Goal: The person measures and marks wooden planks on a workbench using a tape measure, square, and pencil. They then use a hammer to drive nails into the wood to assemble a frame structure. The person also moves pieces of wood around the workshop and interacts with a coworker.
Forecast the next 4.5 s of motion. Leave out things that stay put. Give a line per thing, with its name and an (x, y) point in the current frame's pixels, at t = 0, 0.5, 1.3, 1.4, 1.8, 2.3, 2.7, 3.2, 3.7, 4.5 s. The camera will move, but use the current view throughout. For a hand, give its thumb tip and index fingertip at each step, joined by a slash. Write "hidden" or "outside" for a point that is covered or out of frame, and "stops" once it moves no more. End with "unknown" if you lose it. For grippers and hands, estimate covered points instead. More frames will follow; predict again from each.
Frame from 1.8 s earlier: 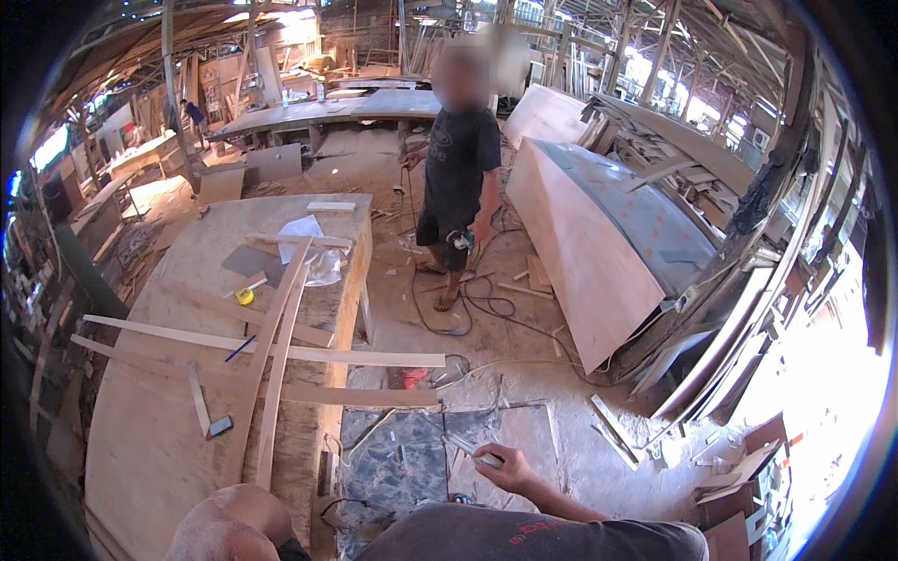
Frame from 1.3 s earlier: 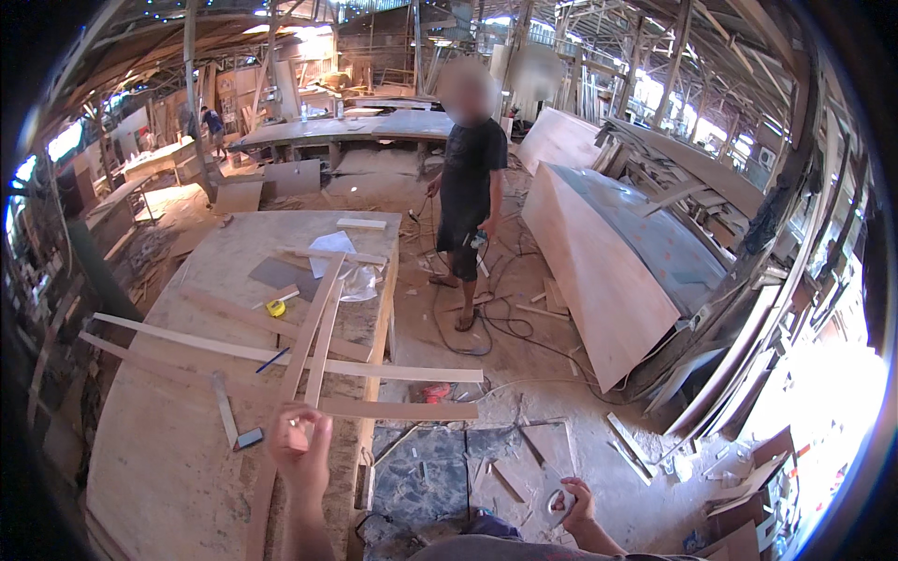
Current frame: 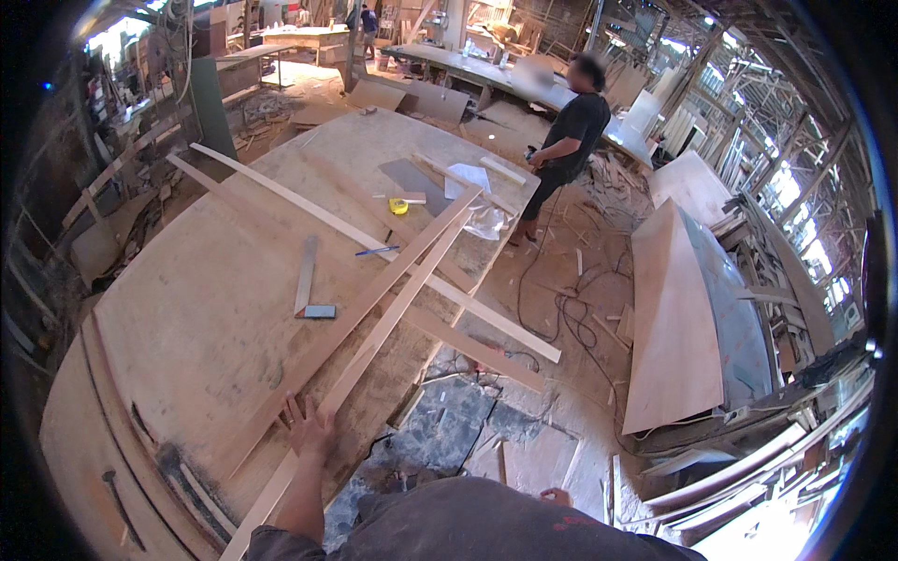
left hand: (329, 413)/(305, 398) (332, 414)/(308, 399) (332, 414)/(308, 399) (331, 414)/(307, 399) (330, 415)/(306, 400) (334, 414)/(309, 398) (331, 415)/(309, 401) (331, 415)/(307, 401) (332, 416)/(308, 401) (377, 514)/(375, 513)
right hand: (536, 498)/(540, 494) (536, 512)/(540, 508) (525, 514)/(531, 510) (525, 513)/(531, 509) (528, 512)/(533, 507) (522, 514)/(530, 511) (526, 523)/(528, 516) (530, 512)/(535, 507) (527, 514)/(532, 510) (541, 490)/(542, 485)

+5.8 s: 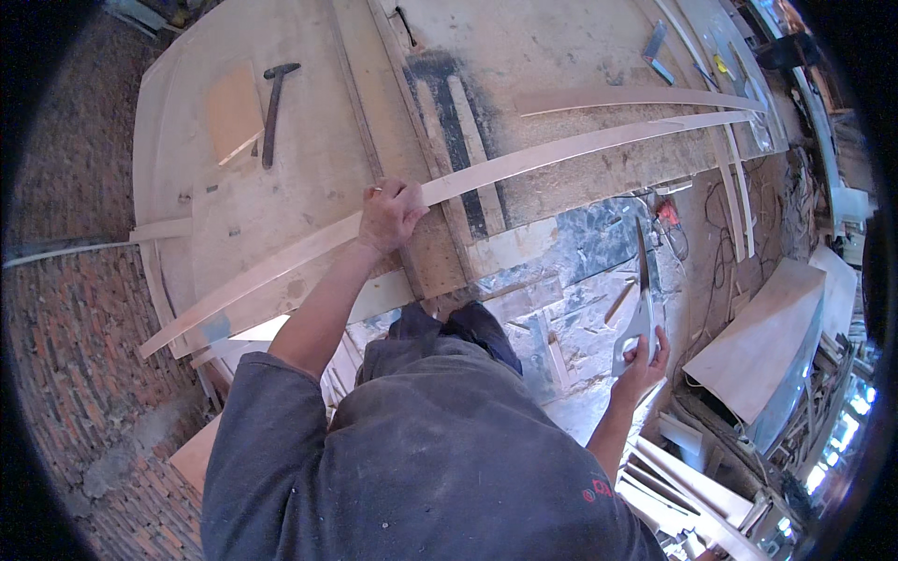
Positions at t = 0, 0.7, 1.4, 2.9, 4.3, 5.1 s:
hand saw with white handle: (641, 309) (574, 291) (578, 338) (557, 369) (567, 344) (563, 342)
long pale plywood strip: (484, 173) (549, 150) (564, 156) (602, 148) hidden (533, 167)
left hand: (423, 211)/(418, 188) (417, 199)/(412, 177) (432, 198)/(423, 177) (421, 157)/(412, 148) unknown
right hand: (643, 338)/(655, 328) (567, 344)/(586, 321) (551, 379)/(580, 367) (534, 396)/(561, 381) (544, 383)/(567, 371) (545, 381)/(568, 364)

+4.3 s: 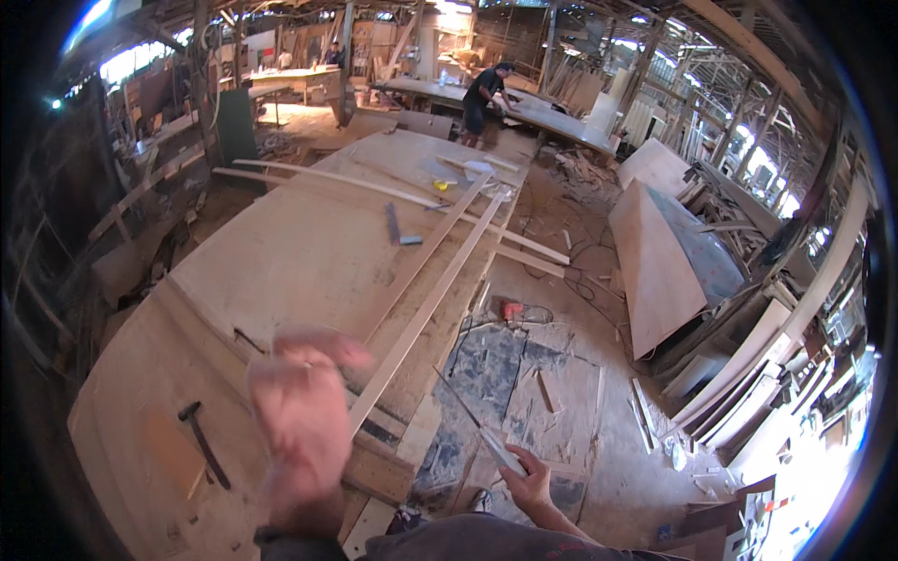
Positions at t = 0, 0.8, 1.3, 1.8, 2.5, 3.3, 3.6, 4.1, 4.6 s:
hand saw with white handle: (490, 438) (489, 439) (398, 446) (387, 451) (376, 446) (369, 447) (372, 442) (382, 447) (387, 442)
long pale plywood strip: (404, 341) (377, 376) (366, 383) (362, 387) (361, 389) (390, 347) (399, 332) (397, 331) (375, 381)
left hand: (278, 495)/(316, 371) (337, 424)/(327, 422) (328, 428)/(325, 442) (328, 429)/(326, 445) (328, 430)/(326, 445) (324, 434)/(320, 442) (326, 429)/(325, 440) (323, 429)/(325, 446) (329, 432)/(328, 438)
right hand: (506, 468)/(510, 448) (505, 466)/(508, 446) (418, 461)/(415, 446) (405, 466)/(402, 452) (394, 460)/(389, 444) (379, 460)/(374, 442) (388, 455)/(382, 440) (397, 458)/(387, 443) (405, 453)/(396, 438)

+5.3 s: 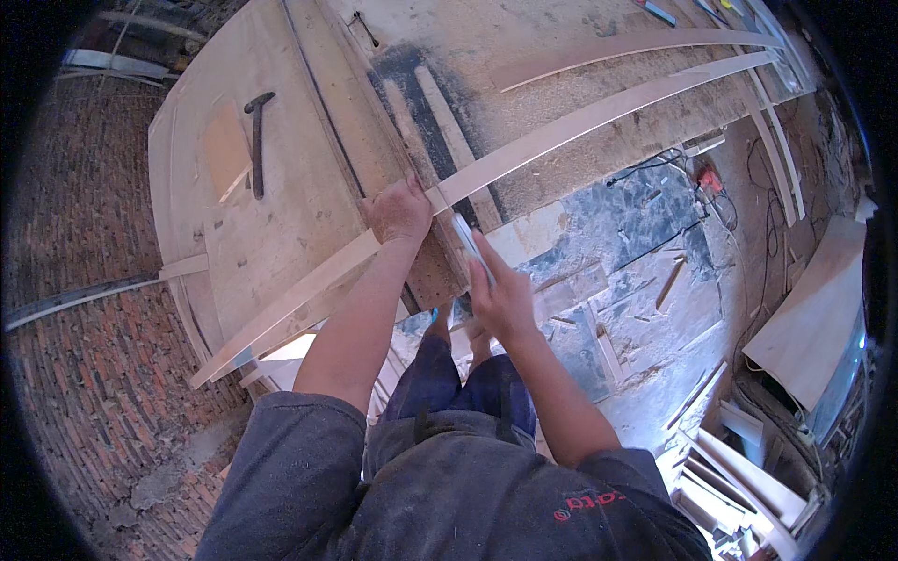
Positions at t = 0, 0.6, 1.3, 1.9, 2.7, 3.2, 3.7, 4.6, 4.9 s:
hand saw with white handle: (464, 233) (453, 217) (495, 296) (488, 275) (491, 284) (497, 295) (500, 295) (500, 296) (471, 244)
long pale plywood strip: (498, 163) (497, 163) (496, 163) (495, 163) (495, 161) (497, 161) (498, 161) (502, 161) (516, 151)
right hand: (477, 268)/(482, 238) (464, 245)/(468, 216) (502, 323)/(507, 293) (500, 311)/(503, 280) (504, 322)/(508, 291) (511, 330)/(514, 300) (513, 337)/(516, 307) (513, 333)/(517, 304) (481, 276)/(488, 248)

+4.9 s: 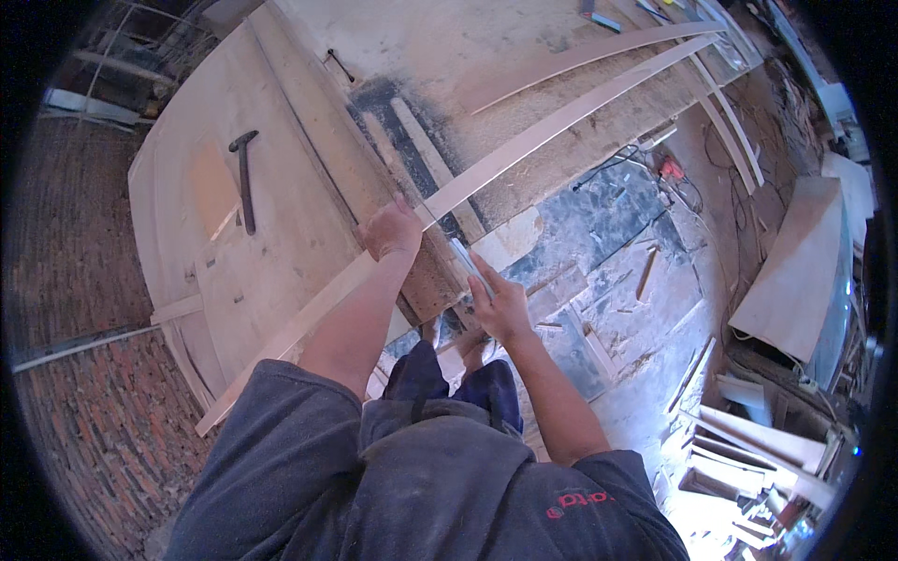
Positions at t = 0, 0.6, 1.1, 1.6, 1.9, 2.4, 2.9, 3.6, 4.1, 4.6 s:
hand saw with white handle: (460, 252) (480, 270) (572, 347) (647, 347) (684, 367) (741, 330) (770, 304) (747, 119) (680, 49) (680, 49)
long pale plywood strip: (491, 165) (564, 105) (591, 89) (641, 76) (674, 73) (722, 67) (680, 35) (731, 41) outside (731, 26)
plywood strip offcut: hidden (294, 316) (365, 255) (365, 255) (365, 255) (365, 255) (365, 255) (365, 255) hidden hidden
left hand: (399, 198)/(398, 214) (404, 200)/(404, 217) (402, 206)/(383, 218) (467, 180)/(446, 159) (478, 173)/(459, 148) (583, 154)/(558, 136) (537, 90)/(521, 65) (660, 154)/(629, 143) (651, 93)/(637, 80) (685, 86)/(679, 86)
right hand: (473, 280)/(476, 254) (500, 299)/(504, 277) (568, 382)/(576, 366) (635, 381)/(640, 369) (670, 392)/(671, 386) (735, 348)/(733, 345) (766, 316)/(762, 315) (744, 124)/(747, 115) (715, 101)/(716, 85) (684, 327)/(682, 327)

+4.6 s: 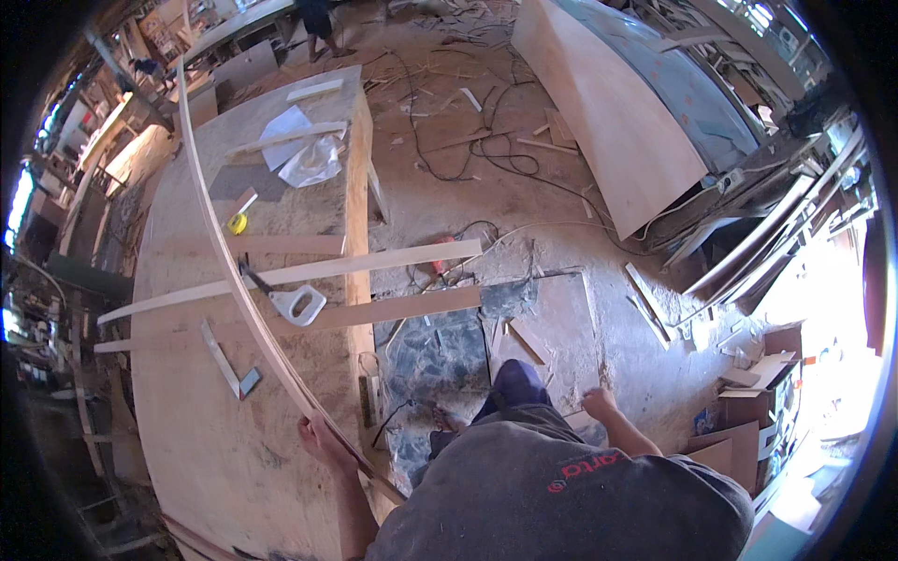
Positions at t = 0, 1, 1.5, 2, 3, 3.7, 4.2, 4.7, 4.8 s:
long pale plywood strip: (239, 288) (402, 110) (357, 68) (361, 49) (300, 32) outside stops
left hand: (317, 415)/(317, 414) (434, 208)/(434, 221) (397, 140)/(392, 156) (393, 131)/(391, 146) (347, 127)/(338, 135) (333, 72)/(331, 72) (317, 67)/(315, 68) (322, 58)/(322, 61) (317, 59)/(318, 62)
right hand: (580, 403)/(581, 397) (677, 248)/(673, 250) (631, 174)/(629, 179) (581, 102)/(580, 106) (491, 82)/(495, 86) (412, 62)/(412, 64) (450, 83)/(452, 86) (412, 59)/(412, 59) (404, 49)/(405, 48)

